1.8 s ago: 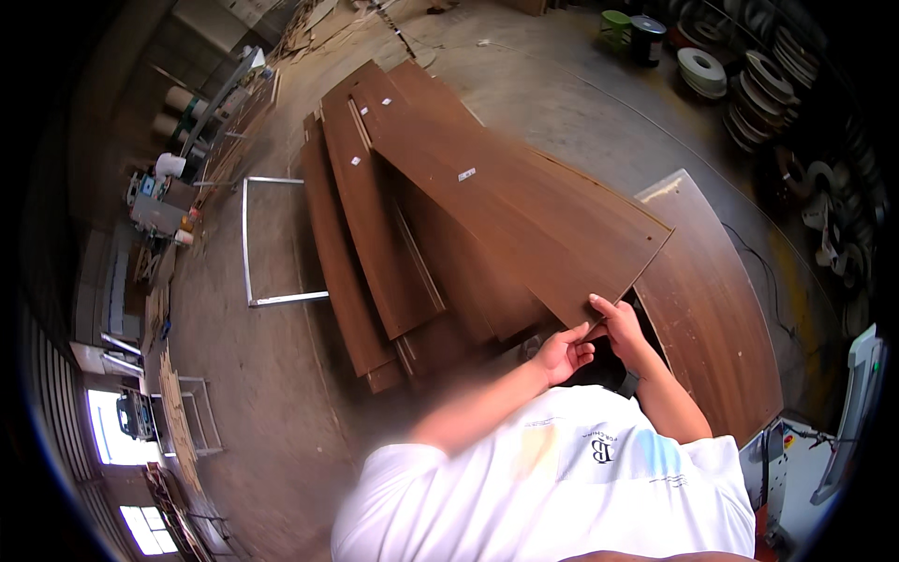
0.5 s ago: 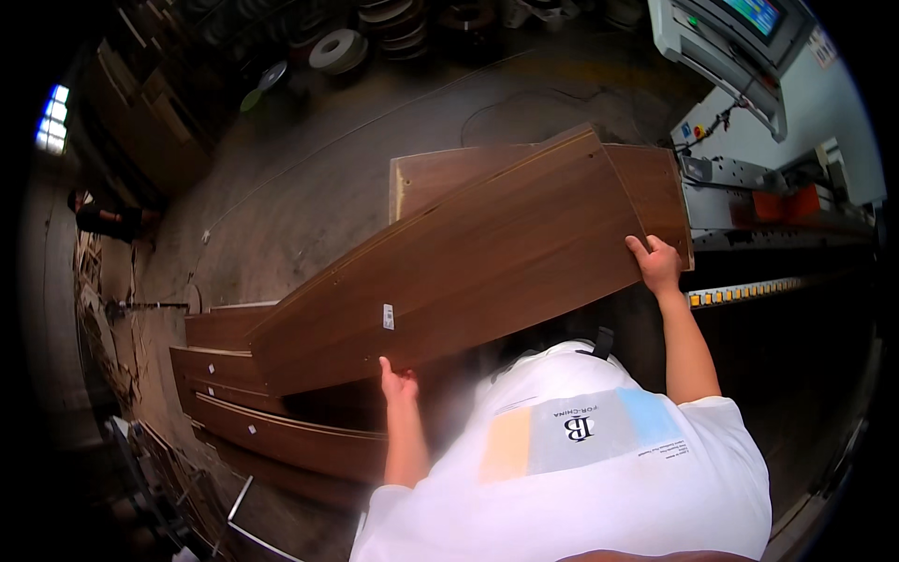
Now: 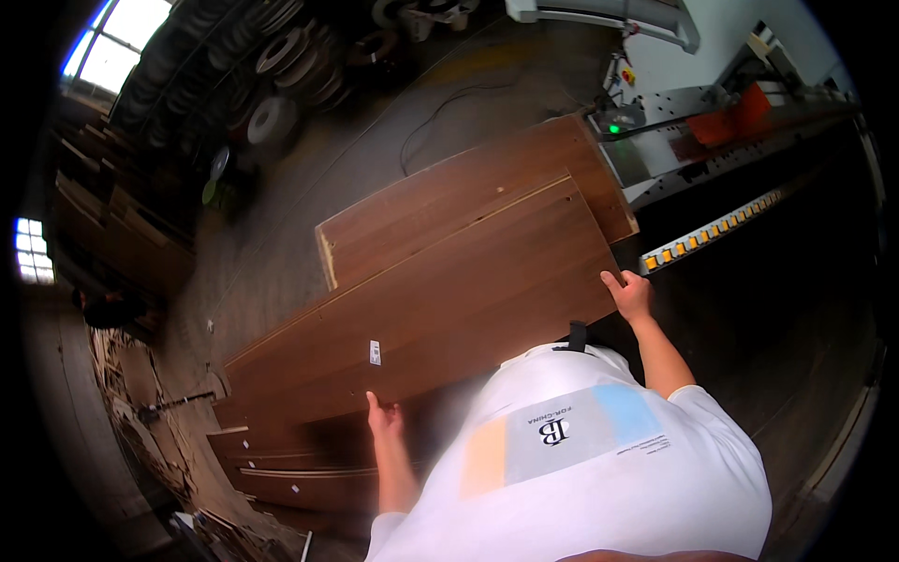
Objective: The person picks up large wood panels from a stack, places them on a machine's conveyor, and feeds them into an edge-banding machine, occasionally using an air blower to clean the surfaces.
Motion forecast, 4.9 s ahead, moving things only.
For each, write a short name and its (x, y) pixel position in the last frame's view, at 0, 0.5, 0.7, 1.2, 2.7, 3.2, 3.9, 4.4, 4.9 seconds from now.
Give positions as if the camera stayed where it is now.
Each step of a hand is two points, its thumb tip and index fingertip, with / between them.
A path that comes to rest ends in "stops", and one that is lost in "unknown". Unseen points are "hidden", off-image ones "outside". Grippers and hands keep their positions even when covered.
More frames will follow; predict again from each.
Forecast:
wide brown wood panel: (435, 302) (582, 237) (603, 221) (603, 225) (583, 233) (589, 220) (629, 200) (598, 208) (631, 197)
left hand: (367, 391)/(379, 389) (479, 332)/(490, 329) (509, 318)/(524, 321) (415, 340)/(429, 337) (406, 344)/(417, 339) (416, 343)/(430, 340) (462, 328)/(472, 329) (533, 305)/(543, 318) (497, 318)/(510, 326)
right hand: (606, 272)/(625, 288) (691, 262)/(686, 282) (665, 264)/(663, 283) (646, 266)/(643, 284) (662, 258)/(655, 275) (669, 244)/(664, 263) (699, 229)/(694, 249) (727, 214)/(720, 230) (692, 227)/(689, 246)

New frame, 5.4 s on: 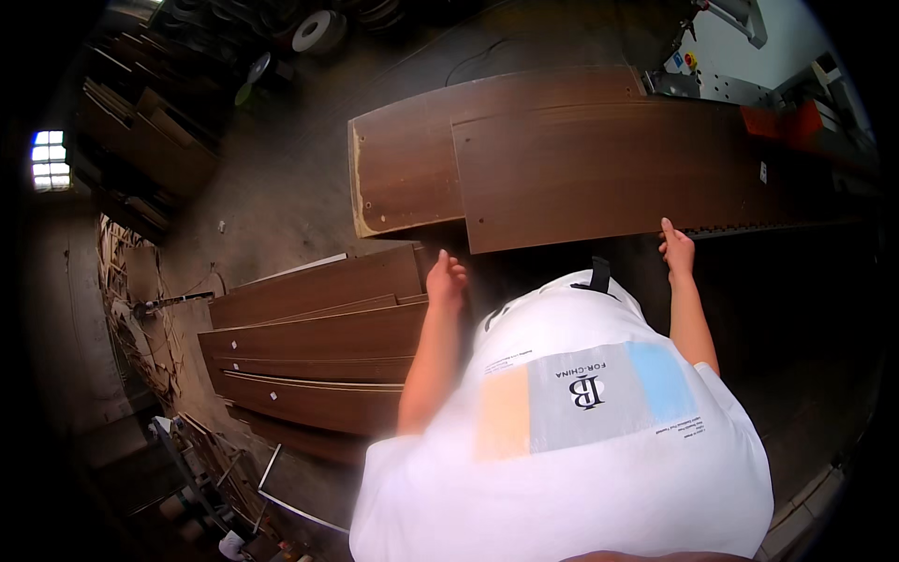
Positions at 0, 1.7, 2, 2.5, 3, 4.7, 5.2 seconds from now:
wide brown wood panel: (702, 169) (800, 187) (800, 187) (800, 187) (800, 187) hidden hidden
right hand: (664, 219)/(660, 237) (681, 216)/(677, 240) (685, 215)/(678, 235) unknown

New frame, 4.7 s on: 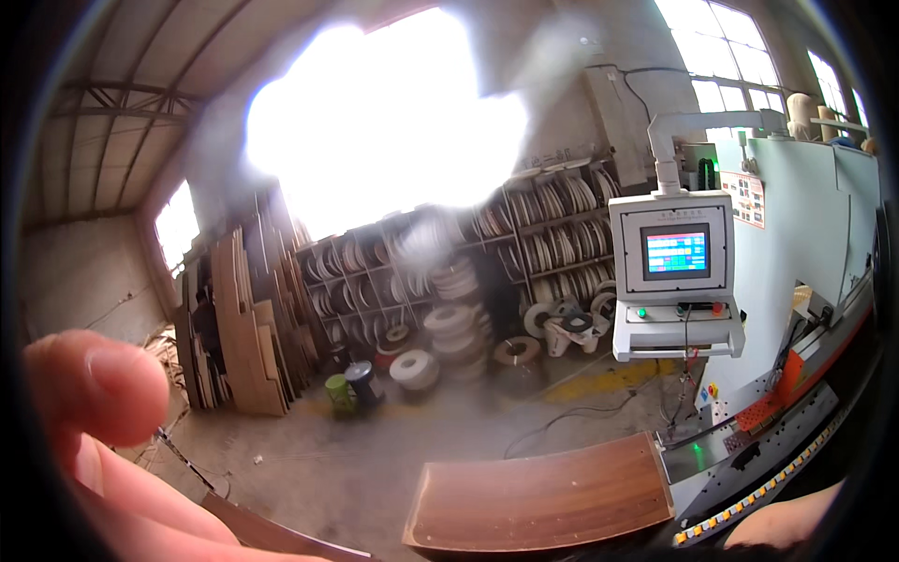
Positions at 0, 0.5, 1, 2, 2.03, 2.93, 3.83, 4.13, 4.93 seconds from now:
medium-width long brown wood panel: outside outside outside outside outside outside outside outside (430, 532)
left hand: (188, 462)/(181, 430) (298, 538)/(289, 510) outside/(364, 558) outside outside outside outside outside outside

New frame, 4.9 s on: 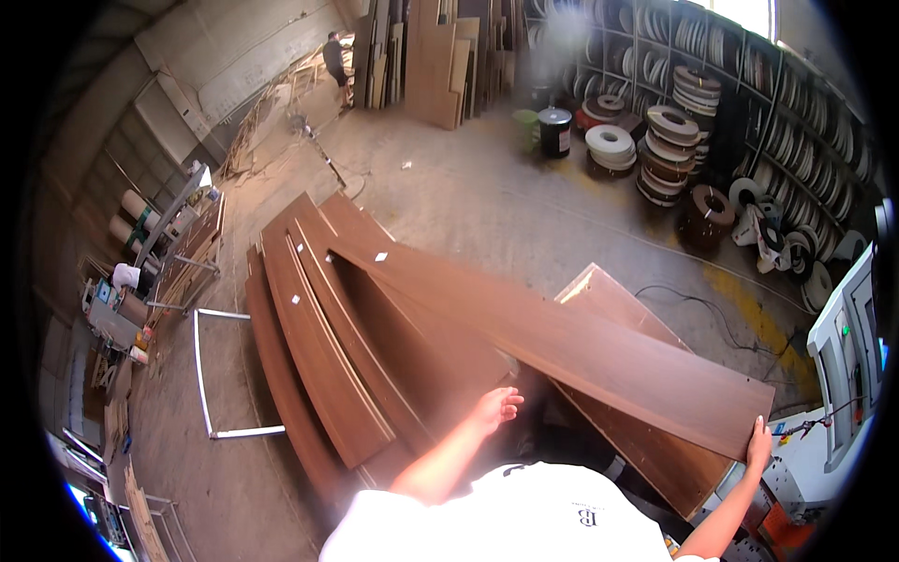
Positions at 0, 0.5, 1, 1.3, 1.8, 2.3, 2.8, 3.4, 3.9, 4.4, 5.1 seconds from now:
medium-width long brown wood panel: (541, 334) (538, 340) (567, 390) (580, 407) (643, 439) (651, 425) (655, 428) (672, 435) (689, 453) (701, 464) (699, 453)
left hand: (509, 388)/(516, 392) (529, 356)/(538, 368) (504, 348)/(504, 359) (518, 368)/(516, 381) (601, 438)/(589, 452) (599, 426)/(596, 435) (567, 388)/(561, 397) (587, 399)/(581, 408) (600, 416)/(594, 425) (642, 455)/(633, 466) (600, 407)/(595, 416)
right hand: (761, 416)/(758, 429) (754, 446)/(750, 454) (694, 501)/(687, 512) (700, 524)/(695, 530) (727, 547)/outside (716, 503)/(706, 510) (722, 506)/(710, 512) (723, 512)/(708, 522) (730, 523)/(721, 527) (748, 539)/(734, 551) (712, 486)/(734, 487)

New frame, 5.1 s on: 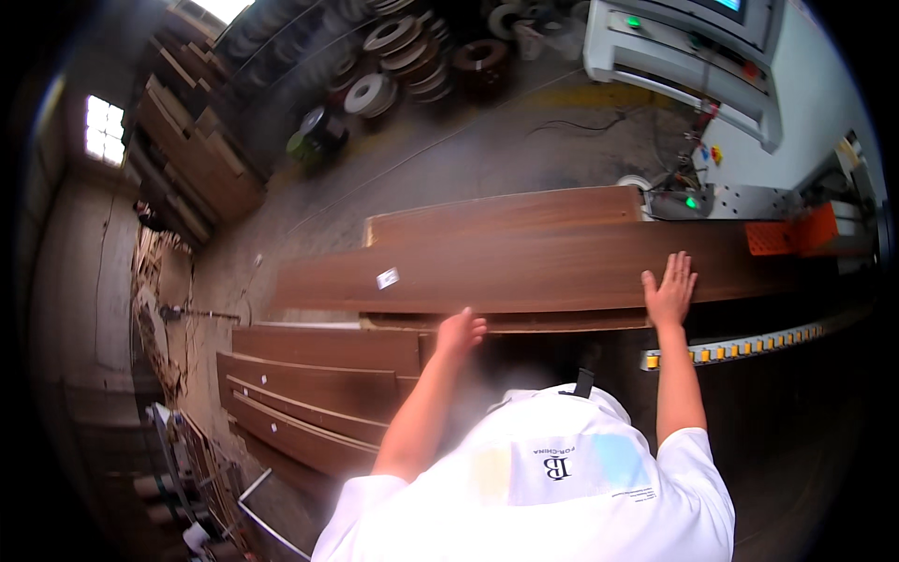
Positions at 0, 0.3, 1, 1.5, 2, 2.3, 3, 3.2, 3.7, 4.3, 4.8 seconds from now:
medium-width long brown wood panel: (583, 270) (579, 267) (594, 271) (600, 267) (610, 269) (637, 273) (681, 269) (709, 256) (765, 270) (807, 289) (837, 314)
left hand: (469, 309)/(477, 317) (454, 336)/(463, 339) (422, 368)/(430, 370) (511, 314)/(504, 284) (449, 262)/(424, 240) (445, 291)/(423, 267) (446, 317)/(436, 295) (444, 317)/(435, 296) (453, 322)/(441, 302) (506, 428)/(503, 418) (501, 424)/(497, 417)
right hand: (652, 273)/(680, 254) (652, 253)/(681, 237) (441, 348)/(434, 333) (522, 285)/(523, 263) (583, 285)/(583, 260) (607, 265)/(628, 244) (526, 283)/(538, 259) (552, 282)/(563, 259) (613, 275)/(621, 255) (679, 266)/(684, 249) (615, 291)/(626, 267)

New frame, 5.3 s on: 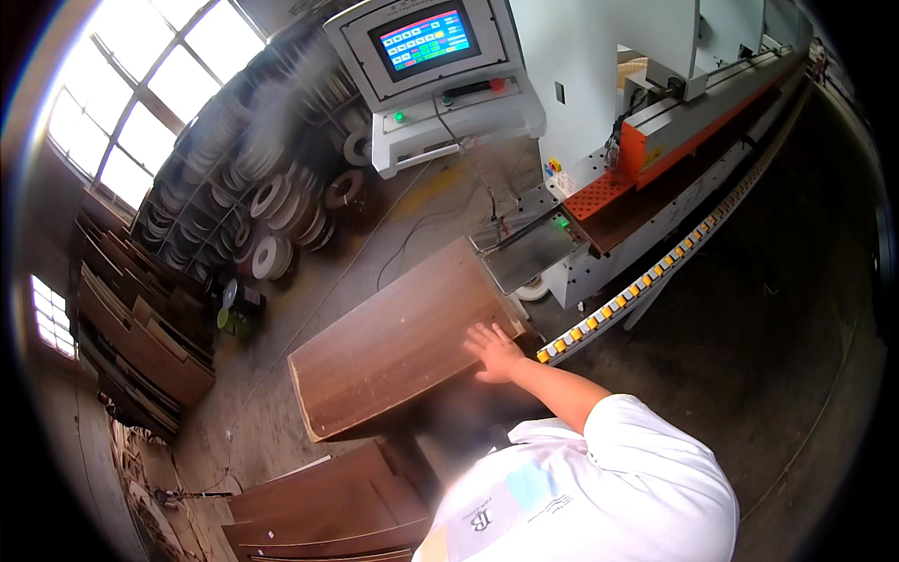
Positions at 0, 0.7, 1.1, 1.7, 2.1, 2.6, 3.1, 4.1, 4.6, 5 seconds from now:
narrow brown wood strip: (323, 537) (323, 537) (323, 537) (323, 537) (323, 537) (323, 537) (363, 530) (325, 505) (326, 419) (341, 379)
left hand: (472, 466)/(468, 464) (476, 468)/(474, 468) (481, 473)/(479, 474) (484, 483)/(483, 482) (490, 499)/(490, 498) (464, 523)/(469, 522) (437, 520)/(452, 518) (366, 459)/(377, 451) (382, 403)/(394, 401) (388, 430)/(395, 429)

